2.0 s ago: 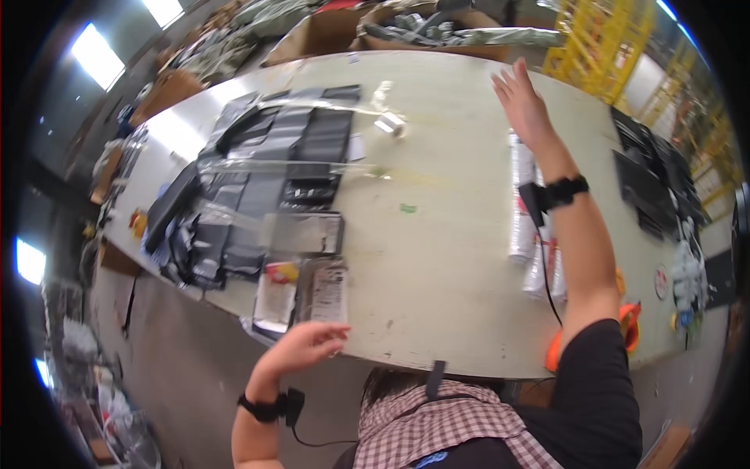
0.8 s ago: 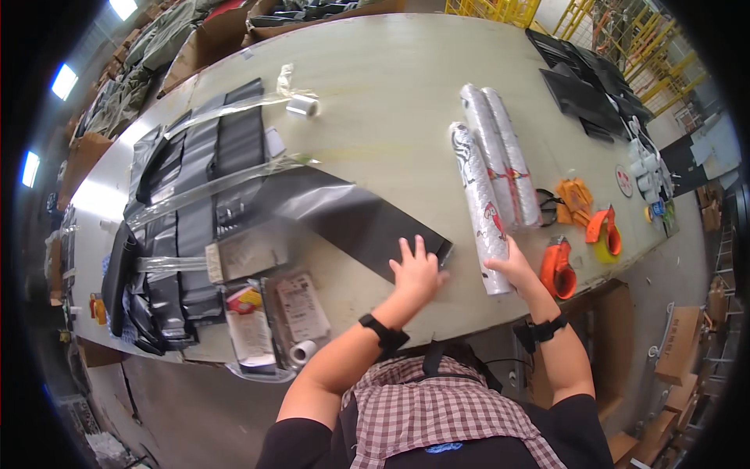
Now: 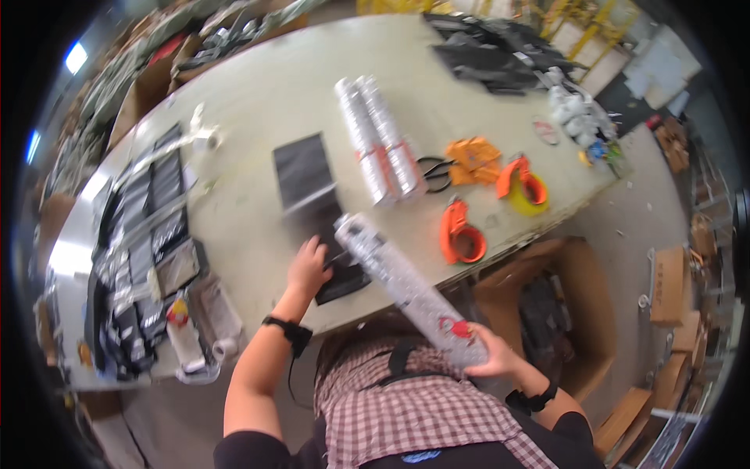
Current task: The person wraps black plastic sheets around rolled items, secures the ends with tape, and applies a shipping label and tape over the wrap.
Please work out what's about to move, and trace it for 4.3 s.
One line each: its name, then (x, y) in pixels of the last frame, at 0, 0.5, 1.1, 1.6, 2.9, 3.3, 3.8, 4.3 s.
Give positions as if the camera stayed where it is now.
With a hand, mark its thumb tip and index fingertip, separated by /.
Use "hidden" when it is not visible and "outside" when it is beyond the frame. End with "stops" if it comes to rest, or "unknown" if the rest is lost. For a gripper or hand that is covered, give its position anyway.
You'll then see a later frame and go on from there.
white wrapped roll with red bird print: (410, 291) (389, 305) (350, 320) hidden hidden hidden hidden hidden
black plastic mailer bag: (316, 217) (312, 202) (313, 217) (328, 258) (320, 225) stops
small orange packet: hidden hidden hidden hidden (477, 182) (399, 298) (403, 294) (395, 305)
left hand: (329, 266)/(324, 246) (320, 244)/(326, 236) (314, 275)/(298, 253) (327, 346)/(329, 344) (267, 345)/(265, 345) (180, 329)/(176, 332) (209, 331)/(201, 331) (205, 328)/(201, 331)
right hand: (466, 369)/(464, 324) (436, 367)/(437, 325) (350, 316)/(360, 284) (374, 332)/(377, 326) (476, 183)/(472, 174) (392, 301)/(393, 299) (399, 292)/(399, 298) (391, 306)/(392, 309)

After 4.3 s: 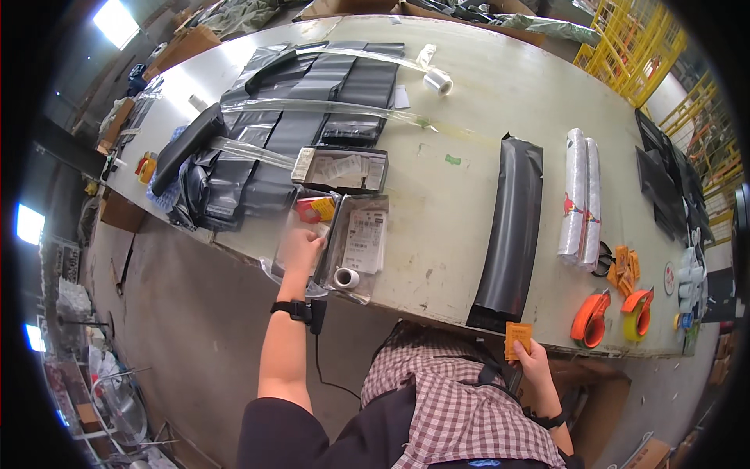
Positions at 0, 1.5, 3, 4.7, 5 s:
black plastic mailer bag: (511, 234) (511, 234) (515, 219) (504, 222) (506, 225)
left hand: (323, 237)/(314, 236) (332, 228)/(328, 233) (506, 301)/(507, 300) (497, 319)/(497, 316) (492, 318)/(493, 309)
right hand: (516, 339)/(510, 340) (506, 340)/(501, 329) (495, 299)/(491, 302) (487, 302)/(487, 301) (499, 313)/(488, 317)

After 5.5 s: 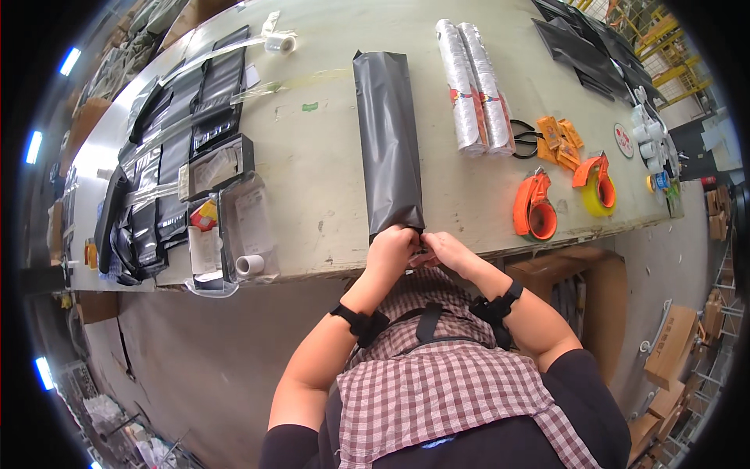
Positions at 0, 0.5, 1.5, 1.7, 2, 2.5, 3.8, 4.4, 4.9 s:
black plastic mailer bag: (390, 147) (397, 159) (385, 132) (379, 133) (389, 164) (380, 170) (365, 162) (365, 129) (365, 129)
white shipping label: (253, 219) (253, 219) (253, 219) (253, 219) (253, 219) (255, 212) (263, 208) (348, 179) (363, 177)
left hand: (416, 242)/(414, 236) (308, 337)/(315, 325) (377, 187)/(370, 199) (363, 189)/(348, 173) (321, 230)/(323, 212) (269, 211)/(267, 215) (266, 209)/(261, 216) (351, 200)/(366, 203) (370, 231)/(370, 230)
right hand: (422, 234)/(413, 248) (445, 237)/(442, 227) (414, 184)/(424, 185) (419, 181)/(433, 160) (412, 230)/(412, 204) (425, 232)/(418, 217) (401, 218)/(398, 214) (364, 206)/(349, 209) (378, 193)/(377, 191)

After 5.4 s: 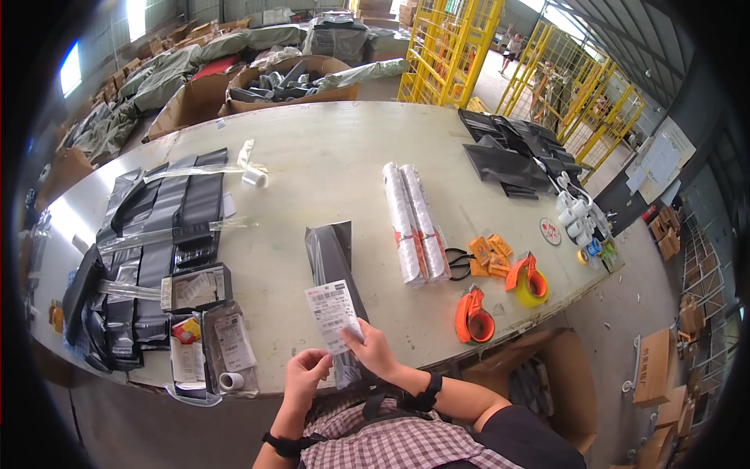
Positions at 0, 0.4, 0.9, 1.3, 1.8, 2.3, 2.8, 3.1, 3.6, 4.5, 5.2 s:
white shipping label: (334, 315) (335, 317) (339, 323) (335, 331) (344, 344) (342, 333) (331, 323) (327, 325) (329, 325) (321, 332) (309, 324)
left hand: (330, 354)/(329, 354) (329, 356)/(329, 355) (332, 359)/(331, 359) (338, 357)/(337, 358) (339, 355)/(338, 356) (339, 355)/(340, 354) (336, 354)/(334, 351) (334, 356)/(334, 354) (333, 359)/(332, 355) (326, 362)/(323, 357) (319, 362)/(314, 356)
right hand: (343, 328)/(343, 324) (341, 335)/(342, 327) (340, 343)/(347, 322) (343, 341)/(355, 309) (343, 352)/(340, 354) (347, 355)/(340, 351) (345, 355)/(338, 348) (343, 355)/(338, 349) (340, 358)/(336, 351) (332, 356)/(324, 356) (325, 359)/(318, 352)

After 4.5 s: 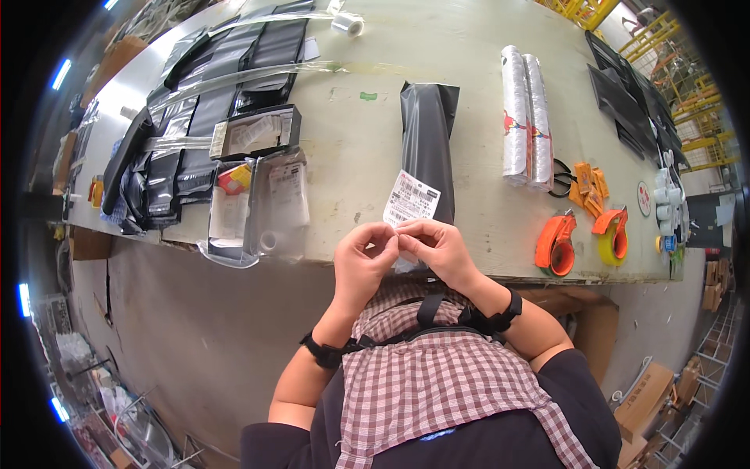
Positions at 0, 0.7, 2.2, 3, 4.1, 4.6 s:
black plastic mailer bag: (429, 162) (429, 162) (429, 162) (429, 162) (425, 166) (446, 212)
white shipping label: (411, 202) (404, 182) (439, 183) (408, 214) (423, 164) (421, 222)
orange tape dispenser with clear tape: (555, 244) (555, 244) (555, 244) (555, 244) (555, 244) (493, 278)
left hand: (396, 239)/(393, 233) (390, 238)/(385, 229) (407, 240)/(408, 237) (408, 245)/(407, 243) (434, 187)/(439, 160) (460, 257)/(452, 215)
right hand: (405, 234)/(395, 231) (397, 236)/(392, 226) (426, 225)/(428, 209) (419, 235)/(413, 240) (513, 235)/(511, 225) (499, 315)/(506, 298)

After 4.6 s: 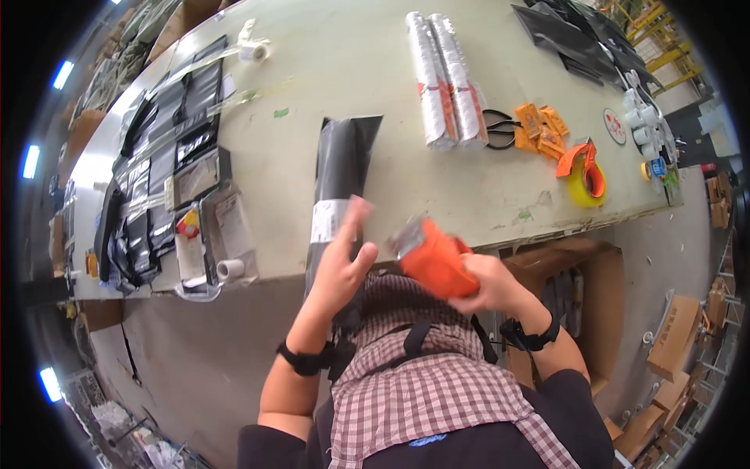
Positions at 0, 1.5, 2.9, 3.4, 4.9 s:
black plastic mailer bag: (336, 205) (308, 214) (338, 20) hidden hidden
orange tape dispenser with clear tape: (436, 258) (387, 314) (503, 205) stops
white wrapped roll with red bird print: (430, 80) (430, 80) (430, 80) (436, 81) (461, 241)
left hand: (381, 246)/(366, 204) (302, 285)/(318, 285) (299, 272)/(298, 253) (186, 195)/(190, 188) (385, 195)/(386, 175)
right hand: (454, 296)/(458, 276) (402, 318)/(412, 318) (389, 77)/(390, 68) (447, 122)/(439, 88) (490, 332)/(495, 283)

